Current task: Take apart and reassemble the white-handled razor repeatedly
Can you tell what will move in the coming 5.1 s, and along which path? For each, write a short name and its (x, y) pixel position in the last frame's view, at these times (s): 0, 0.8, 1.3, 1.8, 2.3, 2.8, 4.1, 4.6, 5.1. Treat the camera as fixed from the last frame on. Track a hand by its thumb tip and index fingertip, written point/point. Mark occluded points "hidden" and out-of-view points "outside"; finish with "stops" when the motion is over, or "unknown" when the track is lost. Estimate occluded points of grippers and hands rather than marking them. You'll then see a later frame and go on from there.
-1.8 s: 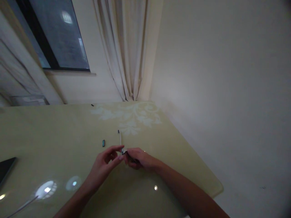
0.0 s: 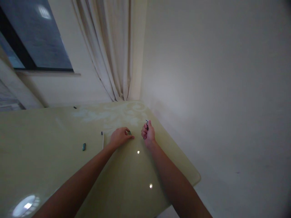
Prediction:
white-handled razor: (148, 125) (129, 136) (119, 151) (119, 151) (122, 156) (121, 158) (116, 153) stops
green and black razor cartridge: (84, 147) (86, 148) (105, 155) (105, 157) (108, 154) (109, 155) (105, 154) stops
left hand: (134, 136)/(130, 132) (87, 148)/(89, 145) (111, 162)/(112, 150) (111, 167)/(112, 152) (113, 157)/(115, 158) (113, 159)/(116, 152) (108, 160)/(110, 147) stops
right hand: (149, 117)/(146, 127) (129, 129)/(129, 140) (109, 158)/(110, 160) (110, 160)/(110, 162) (112, 161)/(113, 159) (115, 160)/(110, 154) (113, 158)/(114, 154) (113, 159)/(115, 155) (113, 160)/(114, 156)

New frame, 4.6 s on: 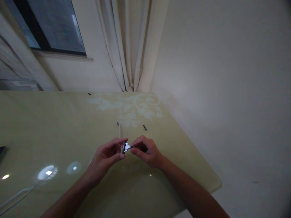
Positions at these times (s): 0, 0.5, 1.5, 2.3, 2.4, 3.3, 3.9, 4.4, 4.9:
white-handled razor: (133, 148) (133, 149) (135, 146) (138, 139) (145, 128) (151, 122) (153, 129) stops
green and black razor cartridge: (145, 128) (145, 128) (145, 128) (145, 128) (145, 128) (145, 128) (140, 125) (127, 146) (129, 145)
green and black razor cartridge: (124, 148) (124, 149) (124, 147) (129, 137) (138, 124) (149, 120) stops
white toothbrush: (120, 133) (120, 133) (120, 133) (120, 133) (120, 133) (123, 131) (162, 122) (140, 137) (139, 136)
left hand: (125, 154)/(127, 140) (126, 155)/(127, 141) (125, 153)/(126, 140) (123, 147)/(123, 137) (123, 144)/(119, 142) (121, 141)/(117, 149) (143, 127)/(140, 124) (128, 147)/(123, 140) (130, 150)/(126, 142)
right hand: (131, 153)/(132, 148) (131, 153)/(131, 150) (130, 151)/(131, 149) (134, 143)/(135, 139) (143, 130)/(143, 129) (147, 121)/(147, 126) (157, 115)/(154, 123) (126, 142)/(129, 146) (130, 144)/(132, 147)

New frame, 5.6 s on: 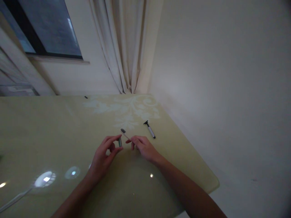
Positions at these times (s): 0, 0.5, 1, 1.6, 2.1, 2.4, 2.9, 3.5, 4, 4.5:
green and black razor cartridge: (120, 142) (117, 140) (115, 140) (115, 138) (116, 139) (115, 139) (115, 140) (115, 139) (115, 139) (117, 142)
white toothbrush: (130, 139) (129, 137) (127, 138) (125, 141) (127, 139) (126, 141) (128, 138) (125, 142) (127, 141) (129, 138)
left hand: (121, 146)/(121, 136) (119, 144)/(115, 133) (117, 142)/(115, 132) (116, 142)/(116, 133) (117, 143)/(116, 134) (117, 143)/(116, 134) (117, 144)/(116, 135) (117, 144)/(116, 134) (117, 144)/(116, 134) (118, 145)/(118, 135)
right hand: (131, 137)/(128, 146) (132, 140)/(128, 135) (133, 140)/(127, 134) (133, 142)/(126, 136) (133, 141)/(127, 135) (133, 142)/(126, 136) (134, 141)/(127, 135) (132, 143)/(125, 138) (133, 141)/(128, 136) (134, 140)/(129, 135)

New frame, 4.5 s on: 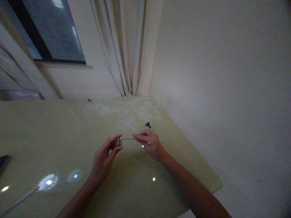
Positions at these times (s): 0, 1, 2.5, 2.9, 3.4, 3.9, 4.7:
green and black razor cartridge: (120, 142) (120, 142) (117, 141) (119, 143) (117, 140) (140, 134) (142, 131)
white toothbrush: (131, 139) (132, 137) (130, 140) (130, 140) (128, 143) (159, 123) (159, 129)
left hand: (121, 146)/(121, 136) (122, 146)/(121, 136) (119, 144)/(118, 135) (121, 145)/(120, 135) (119, 144)/(117, 134) (139, 137)/(140, 130) (142, 133)/(139, 127)
right hand: (136, 141)/(131, 136) (138, 139)/(132, 134) (135, 143)/(129, 138) (136, 141)/(131, 136) (133, 143)/(128, 138) (161, 127)/(159, 125) (160, 125)/(160, 126)

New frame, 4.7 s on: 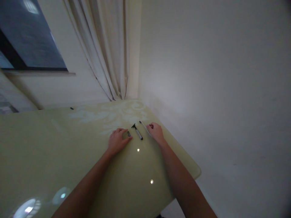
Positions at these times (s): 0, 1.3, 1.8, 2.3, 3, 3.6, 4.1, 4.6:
white-handled razor: (138, 133) (96, 138) (97, 142) (97, 142) (97, 142) (118, 147) (117, 155) (122, 146)
green and black razor cartridge: (129, 134) (86, 143) (85, 143) (83, 145) stops
green and black razor cartridge: (133, 125) (95, 134) (95, 134) (95, 134) (95, 134) (119, 131) (107, 151) (105, 150)
white toothbrush: (146, 130) (148, 129) (145, 126) (108, 135) (108, 138) stops
left hand: (130, 136)/(127, 130) (87, 144)/(88, 141) (87, 144)/(86, 140) (92, 146)/(91, 154) (105, 148)/(96, 156) (116, 156)/(113, 161) (109, 155)/(112, 143) (109, 152)/(109, 143)
right hand: (148, 125)/(148, 127) (97, 142)/(97, 137) (147, 128)/(144, 126) (113, 139)/(110, 135) (123, 141)/(122, 139) (118, 138)/(113, 144) (113, 149)/(117, 162) (121, 137)/(122, 152)

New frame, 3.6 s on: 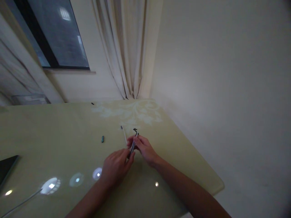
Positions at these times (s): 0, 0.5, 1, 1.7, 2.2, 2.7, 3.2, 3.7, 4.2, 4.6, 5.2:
white-handled razor: (134, 145) (134, 153) (139, 145) (161, 126) (154, 130) (142, 142) (141, 148) (138, 156) (137, 147) stops
green and black razor cartridge: (103, 139) (103, 139) (103, 139) (103, 139) (103, 139) (125, 146) (128, 147) (129, 151) (125, 146) (125, 147) (126, 149)
green and black razor cartridge: (135, 130) (125, 148) (122, 146) (149, 132) stops
left hand: (131, 154)/(128, 158) (126, 152)/(128, 141) (125, 149)/(124, 140) (147, 136)/(147, 130) (98, 143)/(96, 135) (125, 149)/(125, 140) (128, 148)/(131, 144) (130, 155)/(131, 148) (127, 152)/(126, 142) (127, 153)/(127, 142) (128, 154)/(128, 144)
right hand: (135, 136)/(129, 142) (131, 147)/(133, 159) (139, 135)/(138, 151) (164, 118)/(159, 129) (154, 122)/(152, 134) (131, 146)/(132, 147) (130, 151)/(131, 149) (131, 158)/(130, 148) (135, 149)/(133, 147) (135, 150)/(133, 148) (135, 151)/(134, 152)

